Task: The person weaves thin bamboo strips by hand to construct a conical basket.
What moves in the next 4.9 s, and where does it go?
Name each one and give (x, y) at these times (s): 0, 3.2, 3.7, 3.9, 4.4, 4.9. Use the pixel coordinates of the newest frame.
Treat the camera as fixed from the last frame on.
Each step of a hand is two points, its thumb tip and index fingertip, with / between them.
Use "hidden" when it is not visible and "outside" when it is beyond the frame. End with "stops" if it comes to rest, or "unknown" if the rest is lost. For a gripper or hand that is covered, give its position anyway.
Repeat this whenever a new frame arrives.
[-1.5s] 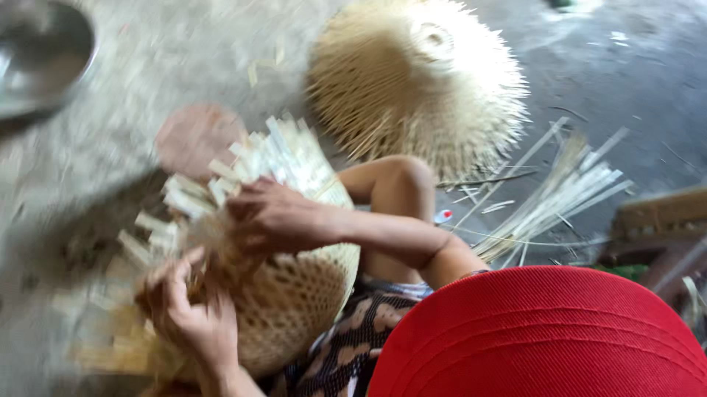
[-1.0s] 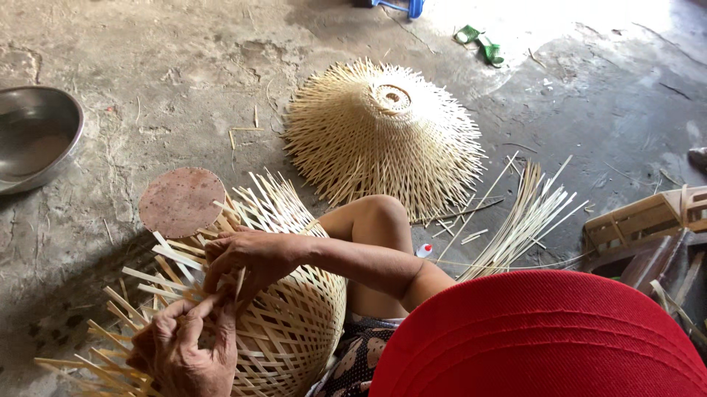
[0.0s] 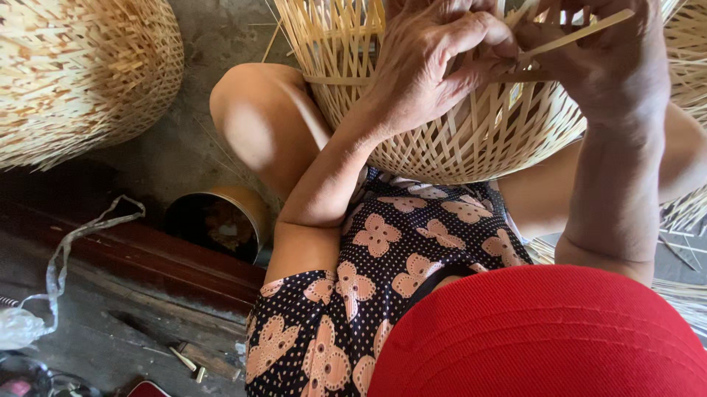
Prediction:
open-weave bamboo basket with loose strip ends: (453, 94) hidden hidden hidden (436, 100) (437, 100)

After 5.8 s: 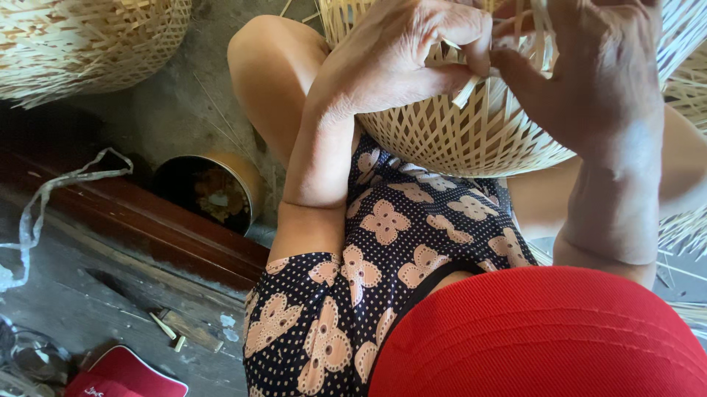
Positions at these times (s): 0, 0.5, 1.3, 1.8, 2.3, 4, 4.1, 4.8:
left hand: (477, 77)/(464, 71) (504, 36)/(500, 11) (498, 40)/outside unknown
right hand: (514, 62)/(528, 11) (524, 52)/(554, 26) (545, 62)/(575, 49) (543, 58)/(573, 48) (547, 54)/(574, 44) (542, 48)/(555, 48) (541, 55)/(555, 50) (574, 50)/(587, 30)

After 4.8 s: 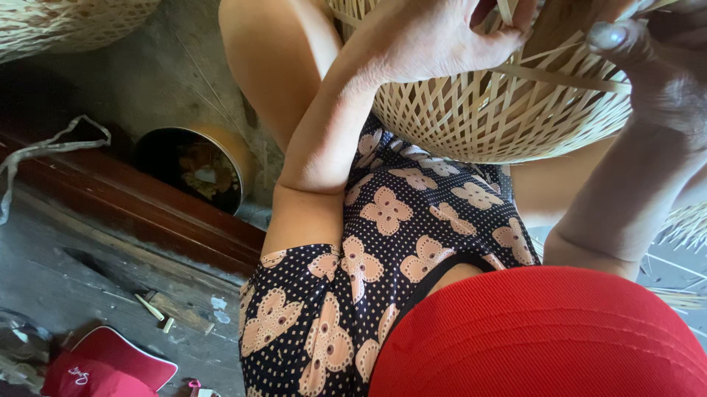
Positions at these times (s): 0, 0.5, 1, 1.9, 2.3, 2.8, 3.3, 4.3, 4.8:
open-weave bamboo basket with loose strip ends: (499, 72) (498, 75) (499, 75) (514, 67) (517, 65) (519, 64) (522, 62) (522, 57) (538, 53)
left hand: (519, 34)/(516, 23) (512, 50)/(512, 29) (545, 45)/(541, 16) (522, 49)/(511, 34) (520, 44)/(505, 34) (542, 31)/(538, 19) (526, 78)/(529, 74) (567, 6)/outside (586, 10)/outside
right hand: (600, 39)/(614, 17) (609, 25)/(606, 3) (625, 29)/(622, 13) (541, 13)/outside (565, 28)/(588, 7) (597, 7)/outside (566, 16)/outside (615, 34)/(643, 19) (656, 32)/(687, 13)

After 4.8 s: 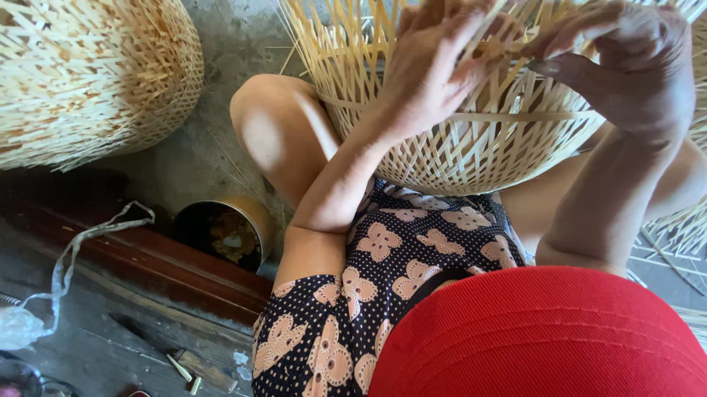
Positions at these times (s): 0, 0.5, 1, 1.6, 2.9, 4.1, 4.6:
left hand: (496, 56)/(503, 2) (489, 64)/outside (406, 119)/(356, 39) (401, 93)/(360, 43) (435, 199)/(400, 122) (305, 64)/(326, 61) (280, 56)/(300, 57)
right hand: (542, 63)/(554, 48) (612, 77)/(647, 40) (579, 132)/(610, 58) (613, 80)/(591, 56) (623, 73)/(620, 41) (613, 49)/(612, 26) (610, 59)/(611, 40)

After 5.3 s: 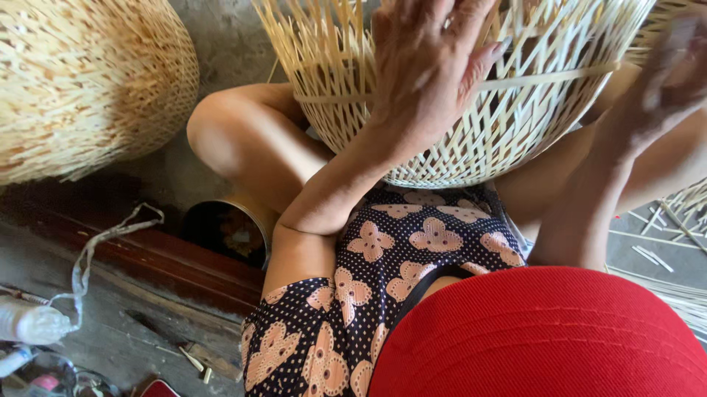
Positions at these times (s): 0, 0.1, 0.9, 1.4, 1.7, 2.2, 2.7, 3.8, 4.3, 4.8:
open-weave bamboo basket with loose strip ends: (453, 83) (454, 84) (454, 87) (475, 94) (470, 97) (461, 96) (471, 98) (451, 94) stops
left hand: (498, 32)/outside (503, 43)/outside (519, 28)/outside (519, 67)/(518, 44) (524, 76)/(524, 54) (512, 74)/(518, 41) (522, 81)/(520, 65) unknown
right hand: (666, 40)/(693, 22) (584, 54)/(606, 34) (555, 41)/(566, 38) (564, 62)/(574, 52) (561, 66)/(575, 57) (551, 88)/(571, 71) (500, 80)/(525, 40) (513, 77)/(517, 56) (512, 58)/(514, 35) (518, 75)/(522, 54)

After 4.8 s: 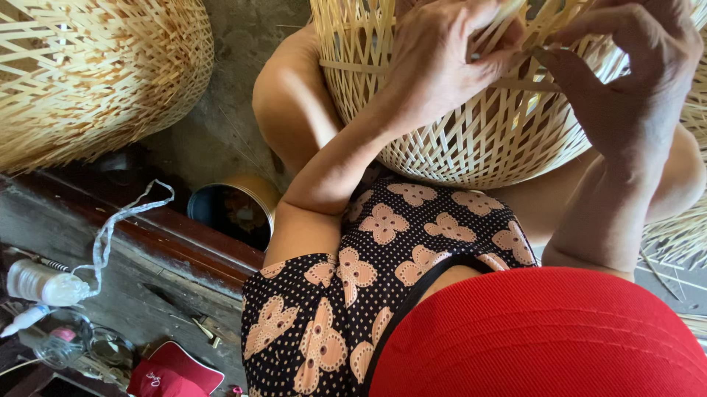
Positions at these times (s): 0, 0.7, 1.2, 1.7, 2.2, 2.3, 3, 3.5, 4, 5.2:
open-weave bamboo basket with loose strip ends: (475, 79) (479, 83) (478, 85) (479, 84) (481, 86) (479, 86) (477, 85) (473, 83) (473, 90) (489, 94)
left hand: (511, 51)/(509, 22) (520, 48)/(515, 22) (504, 60)/(500, 47) (509, 71)/(522, 51) (512, 67)/(519, 14) (505, 69)/(512, 39) (507, 55)/(511, 2) (502, 45)/(494, 3) (489, 70)/(496, 56) (405, 82)/(370, 16)
right hand: (551, 66)/(559, 44) (564, 95)/(578, 75) (562, 85)/(576, 68) (532, 47)/(547, 35) (566, 49)/(583, 36) (541, 56)/(560, 25) (546, 45)/(558, 10) (518, 129)/(547, 89) (513, 85)/(524, 69) (626, 106)/(676, 53)

